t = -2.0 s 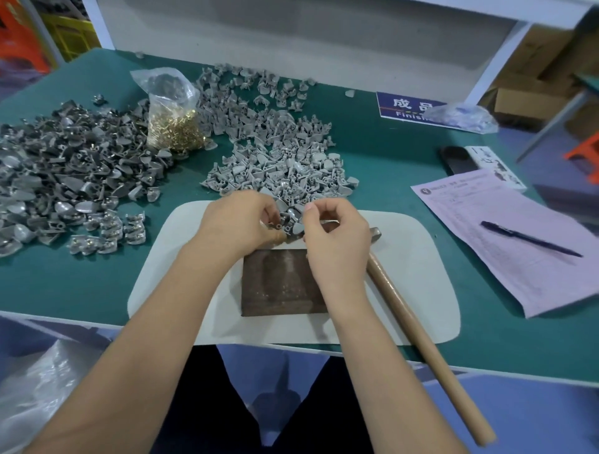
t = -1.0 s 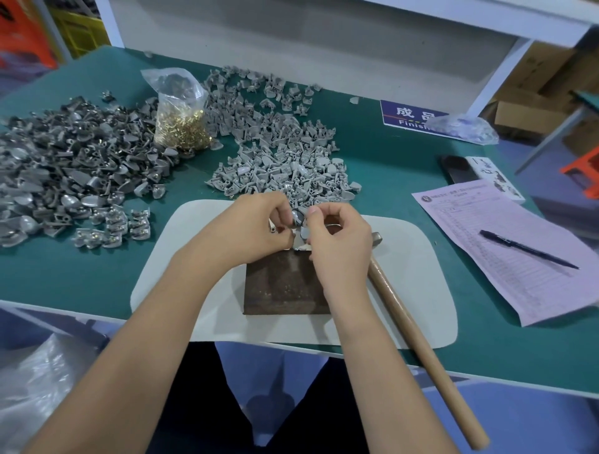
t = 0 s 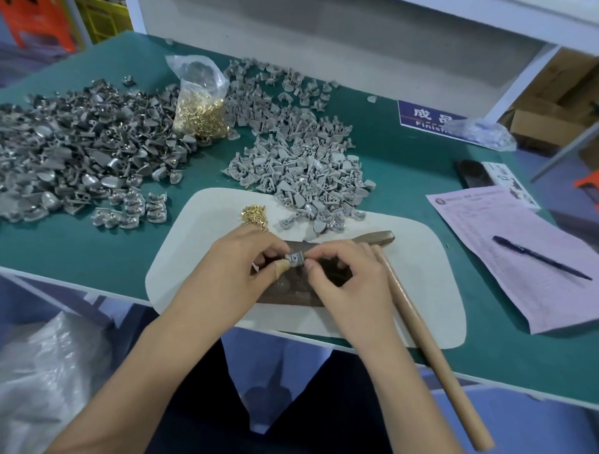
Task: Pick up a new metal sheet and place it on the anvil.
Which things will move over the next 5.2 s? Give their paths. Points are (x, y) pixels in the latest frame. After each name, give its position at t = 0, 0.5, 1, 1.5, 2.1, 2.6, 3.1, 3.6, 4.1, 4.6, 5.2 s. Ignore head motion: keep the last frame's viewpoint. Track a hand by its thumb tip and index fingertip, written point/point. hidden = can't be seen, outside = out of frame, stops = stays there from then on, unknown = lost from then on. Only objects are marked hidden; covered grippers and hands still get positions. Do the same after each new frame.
left hand: (285, 265)/(288, 256) (283, 269)/(290, 263) (286, 266)/(289, 263) (288, 268)/(292, 261) (291, 253)/(293, 244) (292, 263)/(293, 240) (288, 267)/(290, 255) (283, 266)/(284, 259) (287, 268)/(286, 256) (289, 264)/(287, 257) (288, 262)/(288, 256)
right hand: (309, 264)/(306, 259) (300, 260)/(312, 238) (294, 261)/(308, 246) (304, 254)/(321, 233) (299, 247)/(313, 244) (313, 245)/(313, 250) (306, 258)/(307, 255) (302, 261)/(305, 260) (303, 260)/(302, 259) (302, 261)/(302, 264) (298, 259)/(309, 269)

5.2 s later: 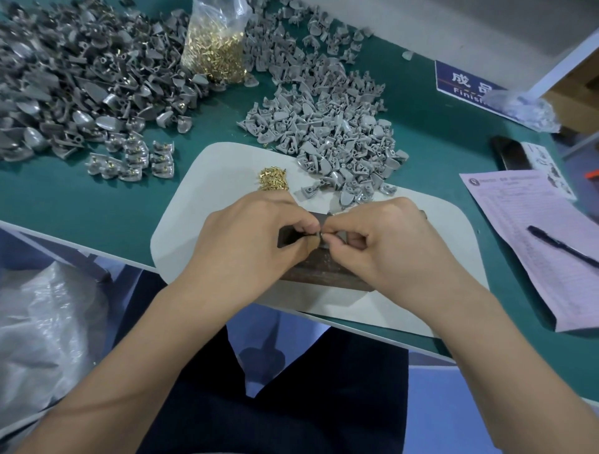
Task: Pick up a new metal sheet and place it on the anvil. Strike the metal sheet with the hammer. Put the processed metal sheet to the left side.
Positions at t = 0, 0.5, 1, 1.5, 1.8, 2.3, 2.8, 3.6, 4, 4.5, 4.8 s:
wooden-handled hammer: (423, 215) (432, 218) (440, 222) (402, 226) (399, 221) (393, 232) (388, 242) (448, 297) stops
small grey metal piece: (323, 241) (329, 241) (331, 241) (331, 242) (329, 241) (331, 241) (330, 242) (317, 224) (204, 194) (145, 193) (145, 193)
left hand: (317, 238)/(318, 231) (320, 238)/(318, 232) (321, 237)/(318, 232) (321, 236)/(319, 238) (320, 235)/(319, 237) (321, 233)/(317, 233) (322, 234)/(319, 234) (308, 220)/(308, 225) (190, 189)/(194, 200) (129, 192)/(125, 179) (208, 189)/(213, 189)
right hand: (328, 235)/(340, 247) (348, 223)/(344, 227) (449, 228)/(434, 250) (407, 243)/(401, 203) (403, 243)/(394, 206) (399, 248)/(393, 217) (395, 250)/(393, 213) (324, 238)/(324, 203) (211, 204)/(210, 190) (162, 192)/(157, 185) (290, 164)/(292, 175)

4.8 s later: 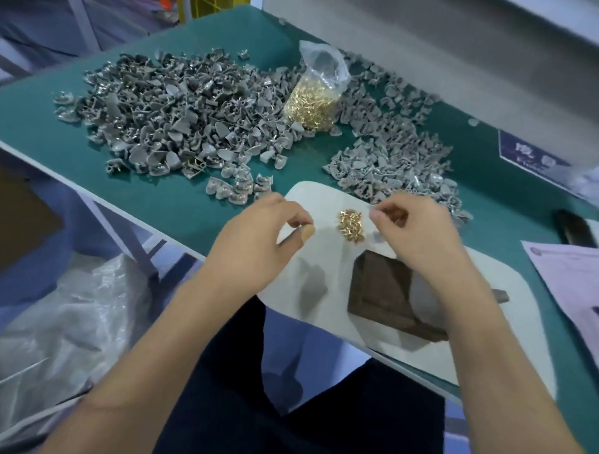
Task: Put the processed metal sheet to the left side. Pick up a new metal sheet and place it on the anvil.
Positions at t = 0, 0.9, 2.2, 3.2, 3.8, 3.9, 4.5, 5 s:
small grey metal piece: hidden (389, 238) (335, 220) (335, 220) (413, 282) (410, 287) stops
left hand: (309, 224)/(310, 224) (364, 241)/(363, 247) (344, 222)/(349, 216) (345, 221)/(345, 214) (402, 286)/(413, 282) (401, 288)/(410, 283) (402, 291)/(403, 285) (400, 290)/(404, 284)
right hand: (373, 211)/(373, 221) (423, 222)/(394, 234) (365, 225)/(367, 231) (402, 238)/(393, 225) (452, 296)/(463, 273) (447, 294)/(457, 284) (429, 274)/(431, 283) (424, 281)/(416, 283)

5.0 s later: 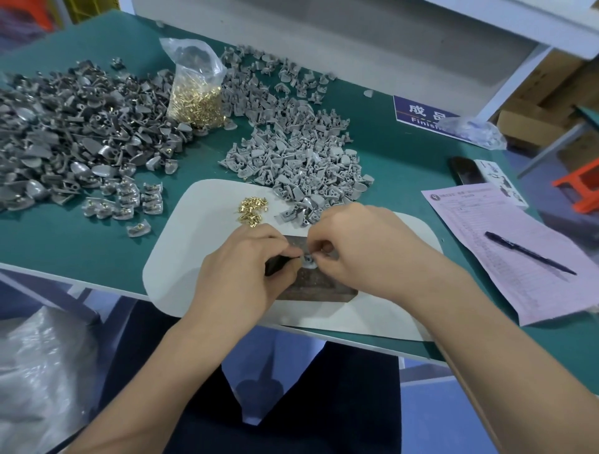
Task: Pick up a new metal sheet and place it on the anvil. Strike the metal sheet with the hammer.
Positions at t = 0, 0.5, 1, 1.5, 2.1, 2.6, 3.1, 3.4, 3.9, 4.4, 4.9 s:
wooden-handled hammer: (438, 330) (438, 330) (438, 330) (438, 330) (438, 330) (404, 268) (397, 246) (361, 261) (366, 243) stops
right hand: (314, 248)/(310, 252) (310, 257)/(310, 257) (310, 258)/(309, 260) (304, 248)/(306, 259) (310, 252)/(305, 258) (388, 251)/(395, 254) (403, 246)/(385, 254) (367, 248)/(355, 240) (371, 244)/(358, 222) (374, 244)/(360, 225) (377, 250)/(365, 228)

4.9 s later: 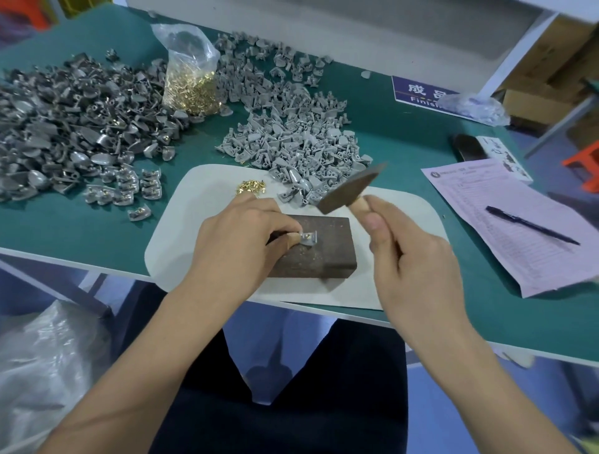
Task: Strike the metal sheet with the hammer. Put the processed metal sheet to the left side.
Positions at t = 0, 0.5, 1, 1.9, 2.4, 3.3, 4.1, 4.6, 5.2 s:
wooden-handled hammer: (359, 207) (359, 211) (376, 223) (411, 278) stops
small grey metal piece: (308, 239) (308, 239) (308, 238) (161, 215) (146, 196) hidden hidden hidden hidden
left hand: (300, 233)/(298, 229) (299, 232)/(299, 227) (299, 232)/(299, 229) (152, 222)/(151, 217) (144, 216)/(134, 201) (250, 201)/(249, 203) (253, 205)/(251, 203) (253, 203)/(251, 203) (288, 166)/(292, 182)
right hand: (372, 218)/(360, 199) (373, 217)/(361, 200) (380, 230)/(372, 221) (165, 208)/(167, 213) (145, 183)/(149, 189) (304, 183)/(303, 183) (301, 182)/(301, 192) (300, 182)/(298, 193) (299, 184)/(301, 168)

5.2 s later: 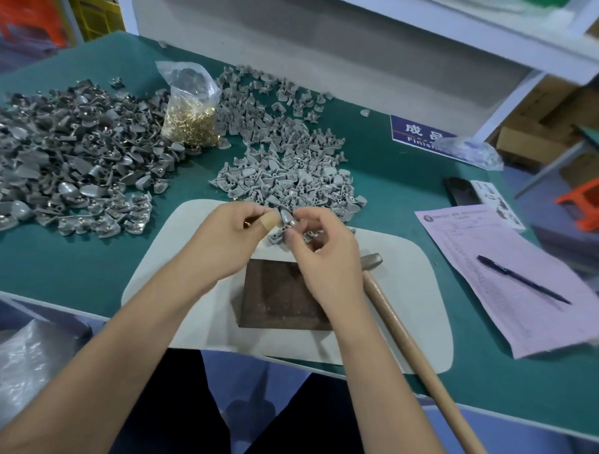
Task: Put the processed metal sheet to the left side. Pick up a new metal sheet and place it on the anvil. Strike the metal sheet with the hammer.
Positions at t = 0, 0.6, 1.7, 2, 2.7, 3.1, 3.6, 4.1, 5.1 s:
wooden-handled hammer: (408, 348) (408, 348) (408, 348) (408, 348) (408, 348) (408, 348) (408, 348) (377, 270) (338, 282)
small grey metal piece: (276, 236) (288, 236) (292, 275) (294, 274) (289, 276) (290, 275) (290, 276) (294, 287) (292, 288)
left hand: (279, 212)/(281, 229) (289, 238)/(277, 228) (280, 259)/(269, 263) (286, 277)/(282, 266) (283, 277)/(277, 279) (285, 275)/(283, 271) (286, 274)/(286, 268) (286, 280)/(284, 278) (289, 280)/(285, 277)
right hand: (289, 230)/(291, 214) (301, 225)/(296, 225) (321, 222)/(315, 215) (303, 264)/(300, 264) (298, 271)/(295, 276) (294, 263)/(292, 270) (297, 270)/(293, 270) (383, 280)/(378, 289) (352, 290)/(343, 265)

